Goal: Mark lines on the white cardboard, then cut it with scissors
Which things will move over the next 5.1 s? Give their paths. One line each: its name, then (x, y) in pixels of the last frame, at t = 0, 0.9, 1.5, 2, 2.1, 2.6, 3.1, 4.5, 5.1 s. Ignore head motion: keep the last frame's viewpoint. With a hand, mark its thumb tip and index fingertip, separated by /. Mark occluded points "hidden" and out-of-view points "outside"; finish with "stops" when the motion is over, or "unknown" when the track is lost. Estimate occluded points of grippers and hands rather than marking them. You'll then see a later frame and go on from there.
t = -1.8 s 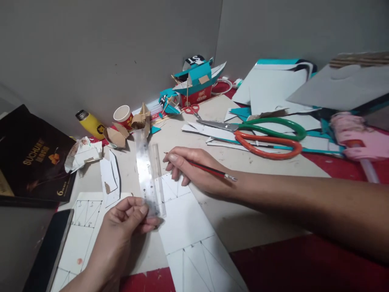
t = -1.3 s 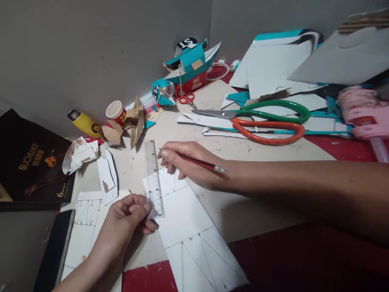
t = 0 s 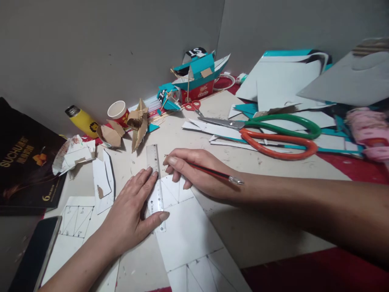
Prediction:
red and black pencil: (205, 170) (205, 169) (203, 170) (201, 170) (201, 170) (218, 158) (208, 143) (201, 177) (204, 176)
left hand: (163, 212)/(157, 173) (154, 202)/(159, 173) (153, 203)/(159, 174) (152, 202)/(158, 175) (153, 202)/(158, 175) (153, 203)/(157, 174) (155, 204)/(158, 176) (159, 207)/(160, 176) (159, 205)/(161, 174)
right hand: (168, 161)/(165, 172) (169, 160)/(164, 169) (168, 163)/(164, 169) (169, 163)/(164, 170) (169, 163)/(163, 168) (170, 153)/(163, 169) (169, 163)/(167, 164) (168, 180)/(167, 182) (169, 180)/(169, 180)

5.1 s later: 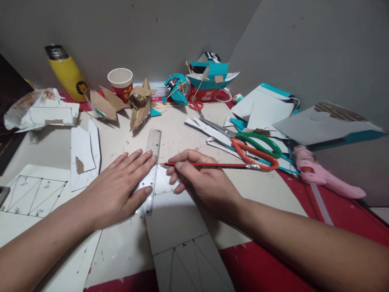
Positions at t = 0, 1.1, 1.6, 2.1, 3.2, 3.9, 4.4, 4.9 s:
red and black pencil: (210, 165) (204, 168) (202, 169) (202, 169) (203, 170) (202, 174) (201, 177) (204, 173)
right hand: (171, 164)/(170, 165) (168, 168)/(166, 168) (168, 167)/(166, 168) (168, 167)/(166, 168) (170, 178)/(166, 178) (171, 185)/(165, 187) (173, 188)/(169, 195) (174, 185)/(168, 188)

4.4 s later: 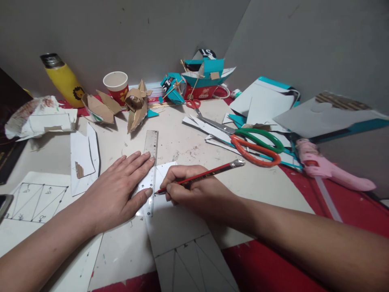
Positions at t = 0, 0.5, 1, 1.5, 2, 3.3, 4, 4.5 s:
clear plastic ruler: (150, 172) (149, 172) (149, 173) (149, 173) (149, 173) (132, 169) (126, 182) (126, 186)
red and black pencil: (199, 177) (202, 173) (204, 182) (203, 184) (203, 181) (206, 172) (208, 169) (211, 168)
right hand: (171, 189)/(167, 196) (173, 186)/(167, 190) (172, 191)/(165, 197) (172, 194)/(164, 197) (172, 192)/(165, 196) (169, 162)/(158, 163) (173, 155)/(163, 158) (175, 152)/(164, 156)

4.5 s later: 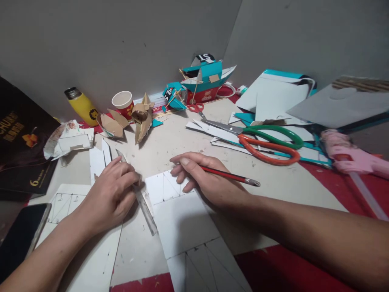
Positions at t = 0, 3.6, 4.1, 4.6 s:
clear plastic ruler: (137, 193) hidden (143, 212) (156, 218)
red and black pencil: (216, 172) hidden hidden (220, 214)
left hand: (132, 189)/(141, 190) (159, 221)/(149, 213) (130, 201)/(143, 202) (134, 178)/(134, 184)

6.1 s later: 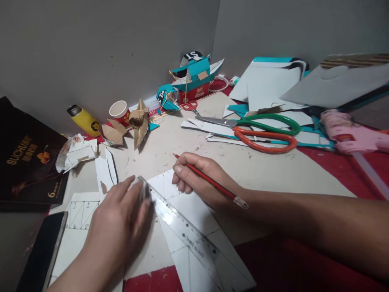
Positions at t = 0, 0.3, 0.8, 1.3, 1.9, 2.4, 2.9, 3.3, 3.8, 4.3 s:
red and black pencil: (210, 181) (200, 188) (196, 196) (196, 199) (196, 199) (196, 199) (196, 200) (196, 199) (196, 199) (197, 195)
left hand: (146, 201)/(145, 184) (163, 227)/(156, 195) (164, 230)/(157, 197) (165, 236)/(161, 200) (166, 238)/(163, 200) (165, 236)/(161, 199) (164, 235)/(162, 198) (166, 237)/(163, 198) (166, 238)/(163, 198) (168, 239)/(163, 199)
right hand: (173, 167)/(177, 178) (173, 177)/(171, 178) (173, 187)/(169, 184) (175, 187)/(170, 183) (175, 187)/(170, 182) (176, 187)/(171, 185) (175, 187)/(171, 185) (176, 186)/(171, 184) (176, 187)/(172, 184) (175, 180)/(169, 182)

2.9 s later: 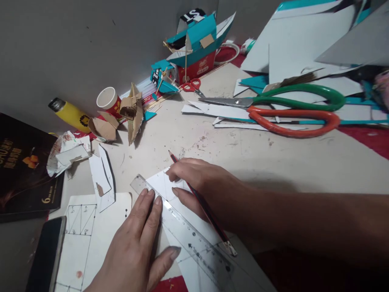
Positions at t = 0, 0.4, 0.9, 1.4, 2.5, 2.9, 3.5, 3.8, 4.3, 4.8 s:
red and black pencil: (202, 203) (202, 202) (202, 201) (204, 198) (200, 161) (200, 159) (184, 174) (178, 178) stops
left hand: (168, 241)/(162, 201) (170, 243)/(163, 201) (171, 244)/(164, 201) (173, 245)/(164, 202) (174, 243)/(163, 205) (176, 246)/(164, 204) stops
right hand: (177, 188)/(172, 186) (178, 188)/(172, 185) (178, 188)/(173, 185) (176, 181)/(170, 182) (156, 159)/(149, 161) (158, 155)/(150, 160) (157, 181)/(154, 185) (153, 184)/(150, 188) (154, 185)/(151, 190) (155, 185)/(153, 191)

